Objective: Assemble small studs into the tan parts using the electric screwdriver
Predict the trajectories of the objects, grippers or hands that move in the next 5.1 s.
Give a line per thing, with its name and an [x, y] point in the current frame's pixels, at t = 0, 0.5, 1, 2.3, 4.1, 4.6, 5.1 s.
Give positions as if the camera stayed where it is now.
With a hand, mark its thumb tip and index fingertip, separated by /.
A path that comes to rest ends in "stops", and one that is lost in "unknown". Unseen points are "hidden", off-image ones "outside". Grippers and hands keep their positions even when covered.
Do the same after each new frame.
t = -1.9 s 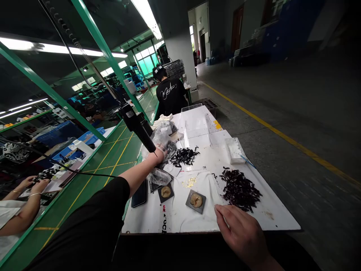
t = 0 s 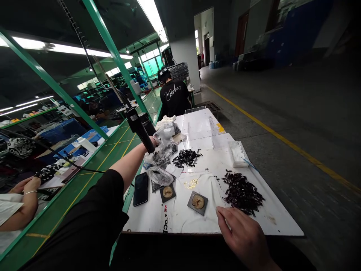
handful of small black parts: hidden [151, 152] [171, 150] [186, 155] hidden hidden hidden
left hand: [165, 139]/[164, 137] [158, 147]/[156, 148] [173, 150]/[170, 154] [184, 162]/[187, 156] [161, 145]/[158, 143] [162, 147]/[161, 147] [162, 155]/[158, 139]

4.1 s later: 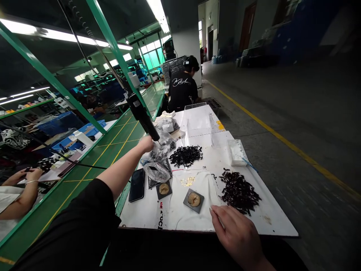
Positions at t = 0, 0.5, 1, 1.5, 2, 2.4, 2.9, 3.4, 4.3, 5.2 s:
small dark curved piece: hidden hidden hidden hidden hidden hidden [220, 195] [214, 193] [191, 199] [194, 198]
left hand: [159, 142]/[156, 139] [160, 144]/[159, 143] [159, 151]/[156, 135] [128, 143]/[127, 147] [180, 197]/[172, 203] [181, 198]/[175, 205] [181, 195]/[175, 203] [181, 195]/[174, 204] [193, 212]/[191, 208] [194, 210]/[196, 202]
right hand: [213, 211]/[211, 210] [213, 211]/[211, 209] [214, 209]/[211, 206] [225, 217]/[219, 203] [216, 209]/[218, 220] [216, 208]/[210, 201] [221, 196]/[222, 196] [216, 193]/[215, 194] [193, 200]/[190, 200] [256, 172]/[260, 165]

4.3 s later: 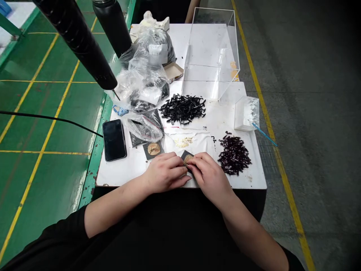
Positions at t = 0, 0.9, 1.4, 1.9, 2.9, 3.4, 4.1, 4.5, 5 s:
thin blue brush: [265, 135] [265, 135] [265, 135] [266, 134] [280, 130] [278, 131] [278, 130] [299, 134] [229, 163]
small clear bag of black screws: [144, 127] [144, 127] [144, 127] [144, 127] [150, 123] [149, 121] [148, 122] [148, 122] [143, 126]
left hand: [190, 177]/[187, 172] [191, 174]/[193, 167] [190, 174]/[193, 167] [187, 169]/[193, 164] [153, 125]/[151, 115] [151, 127]/[152, 121] [148, 125]/[148, 128] [147, 123]/[145, 126] [142, 128]/[145, 126]
right hand: [190, 165]/[186, 164] [286, 148]/[293, 141] [290, 144]/[291, 140] [264, 138]/[267, 132] [286, 133]/[287, 130] [284, 135]/[284, 131] [284, 133]/[284, 130] [315, 135]/[318, 136] [238, 164]/[243, 159]

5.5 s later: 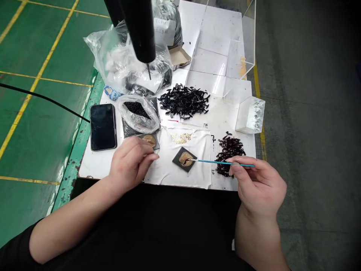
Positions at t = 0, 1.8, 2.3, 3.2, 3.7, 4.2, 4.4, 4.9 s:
thin blue brush: [223, 163] [271, 131] [262, 137] stops
small dark curved piece: hidden hidden hidden [201, 146] [190, 160] stops
left hand: [157, 155]/[155, 154] [173, 163]/[179, 163] [179, 167]/[183, 165] [178, 166]/[182, 164] [177, 164]/[183, 159] [178, 164]/[184, 159] [180, 164]/[185, 159] [181, 165]/[185, 159]
right hand: [232, 165]/[235, 160] [279, 137]/[279, 132] [211, 137]/[207, 131] [206, 145]/[207, 141] [194, 158]/[193, 161] [193, 156]/[192, 160] [193, 157]/[191, 160] [192, 158]/[188, 159]

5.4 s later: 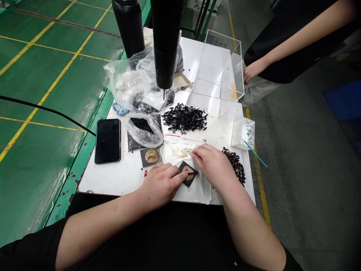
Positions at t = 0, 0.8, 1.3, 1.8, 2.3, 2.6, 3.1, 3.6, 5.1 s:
black electric screwdriver: [166, 41] [166, 41] [166, 41] [166, 41] [166, 41] [166, 41] [166, 41] [166, 41] [199, 151]
tiny gold stud: hidden hidden hidden hidden [194, 151] [189, 172] [189, 174] [189, 174] hidden
right hand: [194, 153]/[191, 154] [194, 154]/[192, 155] [197, 155]/[194, 157] [195, 150]/[194, 154] [197, 153]/[195, 155] [195, 173]/[190, 172] [195, 177]/[188, 173] [197, 179]/[190, 176] [219, 223]/[191, 160]

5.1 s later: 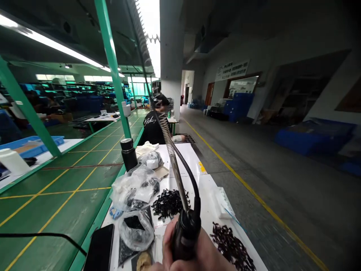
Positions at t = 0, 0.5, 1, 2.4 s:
black electric screwdriver: [186, 237] [207, 260] [227, 270] [241, 243]
right hand: outside/[166, 245] outside/[188, 258] outside/[188, 263] [192, 265]/[192, 244]

